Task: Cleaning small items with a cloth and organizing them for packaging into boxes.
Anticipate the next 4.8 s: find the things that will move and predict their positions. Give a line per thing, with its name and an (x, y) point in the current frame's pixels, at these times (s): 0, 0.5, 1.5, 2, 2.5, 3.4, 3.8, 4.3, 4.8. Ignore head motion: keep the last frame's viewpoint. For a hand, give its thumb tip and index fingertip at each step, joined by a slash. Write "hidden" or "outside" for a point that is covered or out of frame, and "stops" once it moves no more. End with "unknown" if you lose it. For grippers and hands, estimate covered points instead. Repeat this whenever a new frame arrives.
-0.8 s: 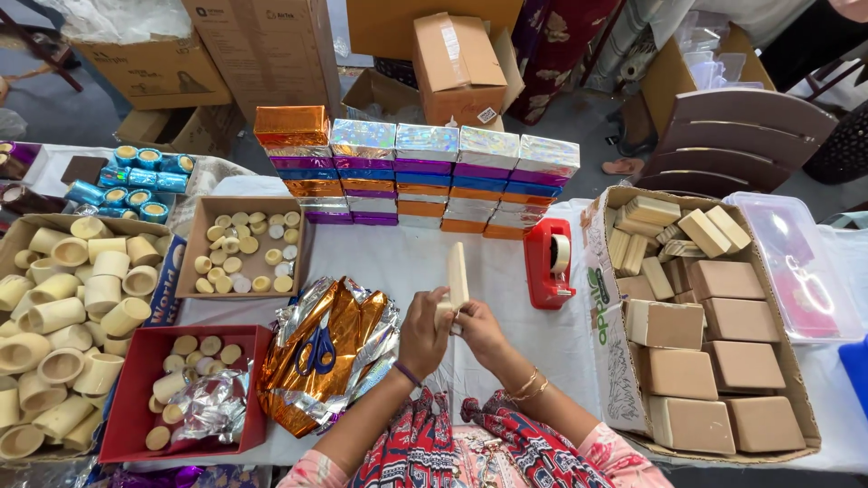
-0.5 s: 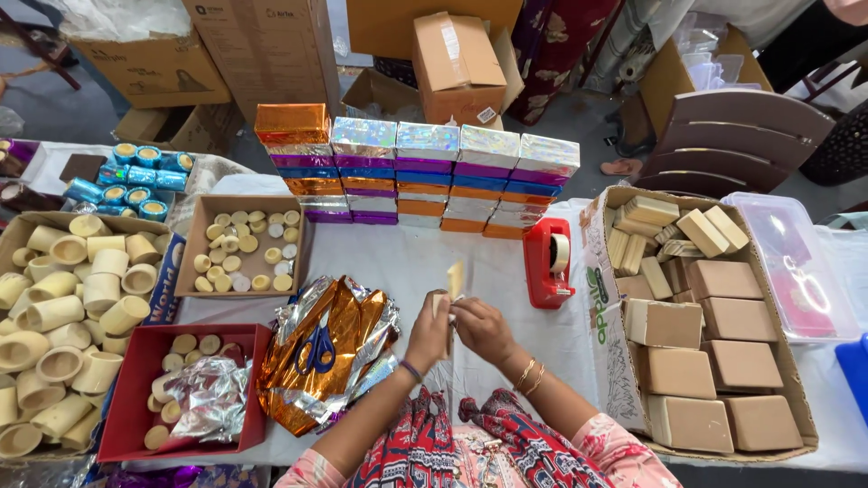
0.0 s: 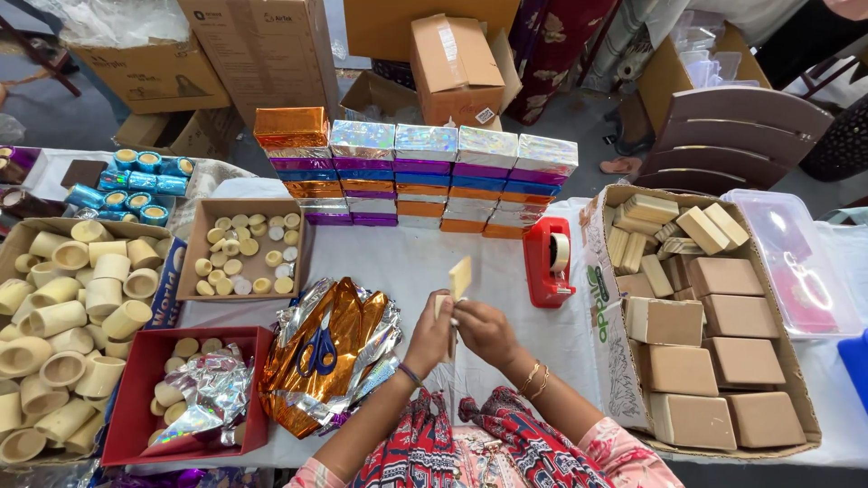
wooden two-hole holder with swivel lid: (452, 298) (442, 290) (457, 309) (462, 312) (460, 314) (463, 335) (454, 318) (435, 308) (461, 313)
small white cloth: (453, 317) (445, 324) (460, 310) (464, 319) (499, 290) (480, 279) (478, 284) (520, 314) (556, 339)
left hand: (448, 300)/(451, 293) (427, 288)/(437, 284) (437, 297)/(456, 296) (462, 310)/(464, 304) (475, 325)/(451, 293) (471, 344)/(467, 313) (454, 316)/(458, 303) (438, 300)/(434, 301) (421, 289)/(413, 272)
right hand: (457, 315)/(454, 307) (449, 332)/(444, 324) (473, 319)/(473, 307) (470, 329)/(469, 318) (496, 298)/(491, 288) (479, 296)/(468, 280) (476, 295)/(477, 284) (523, 343)/(520, 327) (472, 328)/(485, 292)

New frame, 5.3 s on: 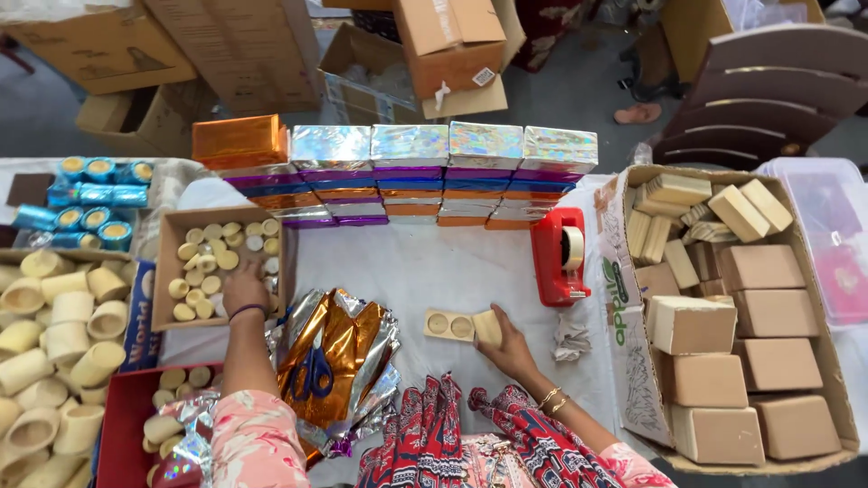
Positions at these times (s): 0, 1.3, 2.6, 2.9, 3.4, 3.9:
left hand: (251, 272)/(253, 257) (348, 298)/(335, 276) (463, 342)/(460, 321) (465, 341)/(458, 310) (451, 335)/(437, 314) (441, 345)/(433, 312)
right hand: (477, 344)/(495, 302) (476, 342)/(493, 297) (473, 341)/(491, 295) (472, 343)/(490, 296) (470, 343)/(490, 297) (472, 372)/(475, 355)

